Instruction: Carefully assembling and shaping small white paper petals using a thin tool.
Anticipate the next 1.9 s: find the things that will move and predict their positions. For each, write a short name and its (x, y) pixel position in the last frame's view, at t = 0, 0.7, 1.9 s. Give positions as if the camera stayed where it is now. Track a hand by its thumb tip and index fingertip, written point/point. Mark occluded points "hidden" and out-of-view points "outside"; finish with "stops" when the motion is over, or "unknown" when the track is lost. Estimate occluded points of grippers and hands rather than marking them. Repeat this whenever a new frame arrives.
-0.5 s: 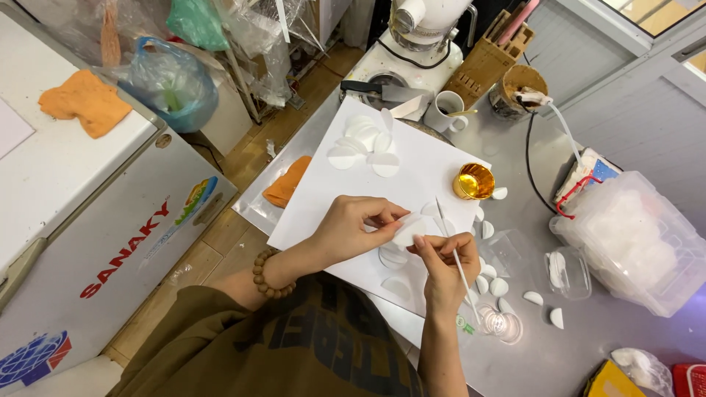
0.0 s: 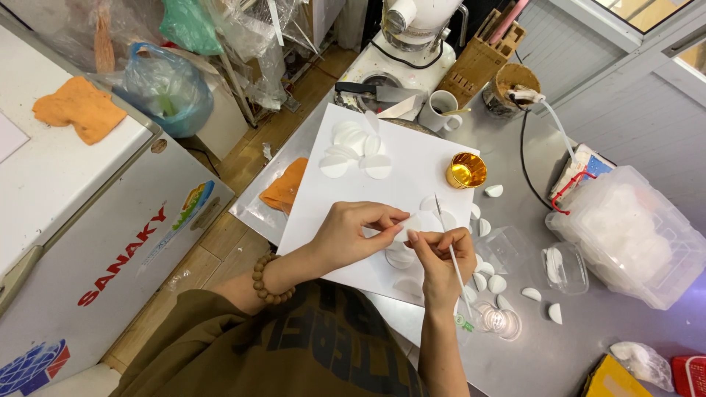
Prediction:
thin white brush tool: (453, 258) (443, 259) (433, 252)
white paper petal: (415, 227) (404, 230) (389, 242)
right hand: (417, 234)/(440, 246) (412, 238)/(433, 250) (400, 242)/(424, 244)

